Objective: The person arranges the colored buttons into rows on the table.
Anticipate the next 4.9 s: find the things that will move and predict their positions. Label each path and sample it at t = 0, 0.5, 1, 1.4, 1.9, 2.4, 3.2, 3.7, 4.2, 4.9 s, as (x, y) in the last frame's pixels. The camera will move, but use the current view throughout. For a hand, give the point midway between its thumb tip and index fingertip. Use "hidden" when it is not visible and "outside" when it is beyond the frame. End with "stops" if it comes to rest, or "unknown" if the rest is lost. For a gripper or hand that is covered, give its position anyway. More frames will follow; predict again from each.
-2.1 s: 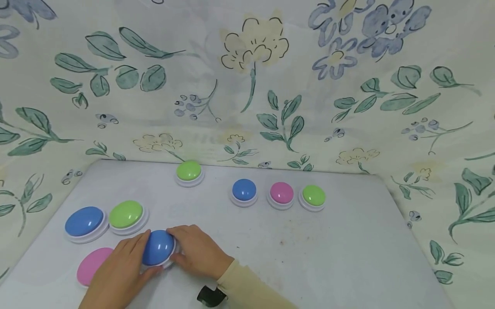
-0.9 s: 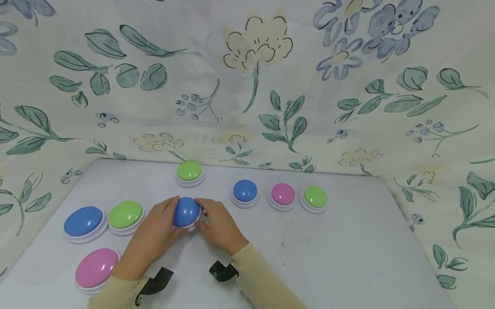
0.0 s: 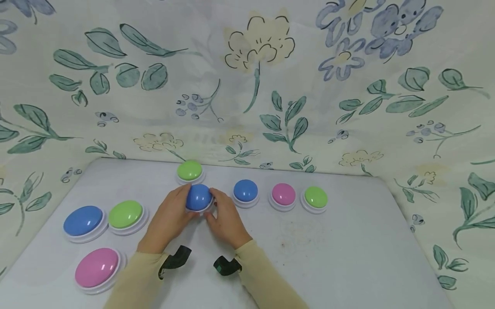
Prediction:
blue button: (199, 198) (205, 192) (209, 190) stops
left hand: (182, 198) (189, 191) (193, 189) (194, 189) (195, 189) (194, 188) (174, 206) (134, 240) (103, 265) (89, 273)
right hand: (197, 199) (199, 197) (201, 197) (201, 198) (201, 198) (200, 199) (183, 214) (162, 231) (137, 249) (118, 256)

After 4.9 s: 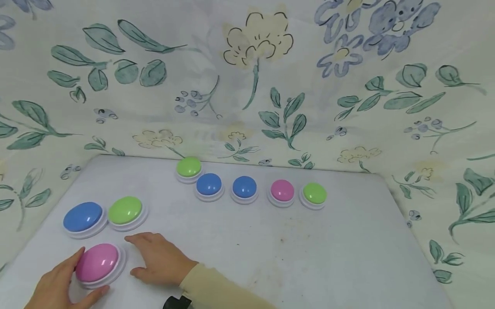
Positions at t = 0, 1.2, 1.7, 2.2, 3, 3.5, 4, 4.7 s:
pink button: (99, 264) (130, 253) (165, 240) (209, 229) (279, 224) (308, 226) (320, 227) (322, 228)
left hand: (90, 269) (120, 254) (155, 244) (196, 229) (263, 222) (292, 224) (302, 225) (305, 225)
right hand: (119, 252) (134, 247) (166, 236) (207, 226) (273, 225) (301, 228) (312, 228) (314, 229)

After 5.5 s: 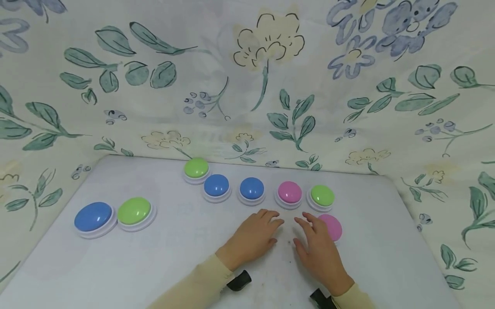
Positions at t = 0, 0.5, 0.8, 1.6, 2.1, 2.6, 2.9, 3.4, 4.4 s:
green button: (135, 212) (135, 212) (135, 212) (135, 212) (137, 213) (137, 214) (138, 213) (145, 213) (168, 218)
left hand: (266, 228) (208, 221) (178, 219) (135, 215) (128, 216) (128, 215) (130, 214) (137, 212) (159, 217)
right hand: (282, 228) (237, 224) (218, 218) (178, 208) (155, 212) (145, 217) (143, 219) (149, 219) (173, 222)

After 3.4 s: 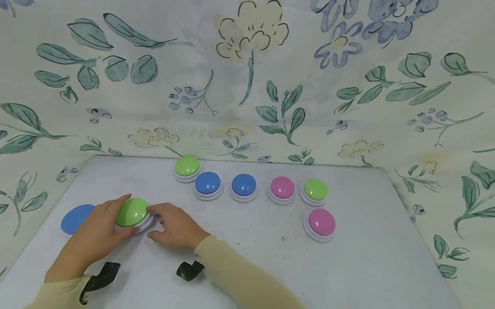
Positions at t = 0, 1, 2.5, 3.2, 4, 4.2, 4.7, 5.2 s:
green button: (133, 213) (156, 217) (238, 219) (272, 218) (286, 221) stops
left hand: (125, 213) (148, 217) (224, 216) (257, 215) (271, 217) (271, 217) (271, 217) (253, 215)
right hand: (138, 220) (162, 222) (236, 221) (267, 222) (280, 225) (281, 227) (280, 228) (276, 225)

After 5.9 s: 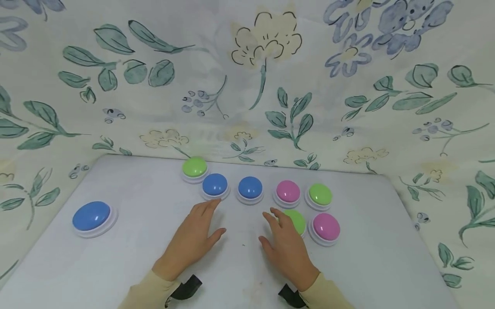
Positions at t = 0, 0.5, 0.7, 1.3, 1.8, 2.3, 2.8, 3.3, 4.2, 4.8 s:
blue button: (92, 217) (92, 217) (92, 217) (92, 217) (95, 216) (93, 217) (97, 217) (106, 217) (137, 214) (169, 213)
left hand: (210, 213) (180, 212) (163, 212) (116, 210) (91, 207) (84, 211) (83, 210) (92, 211) (122, 210) (154, 209)
right hand: (250, 223) (220, 216) (206, 213) (169, 206) (141, 204) (121, 212) (115, 221) (116, 220) (142, 211) (171, 212)

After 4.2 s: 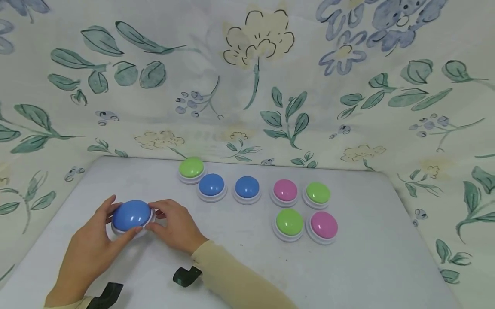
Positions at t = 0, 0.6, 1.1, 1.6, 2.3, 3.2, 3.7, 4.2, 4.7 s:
blue button: (132, 216) (164, 215) (191, 216) (215, 218) (240, 220) (241, 223) (232, 227) stops
left hand: (117, 212) (150, 212) (180, 212) (204, 215) (227, 217) (228, 219) (224, 218) (204, 203) (180, 181)
right hand: (137, 214) (167, 214) (195, 215) (218, 219) (241, 221) (244, 224) (240, 219) (222, 198) (199, 176)

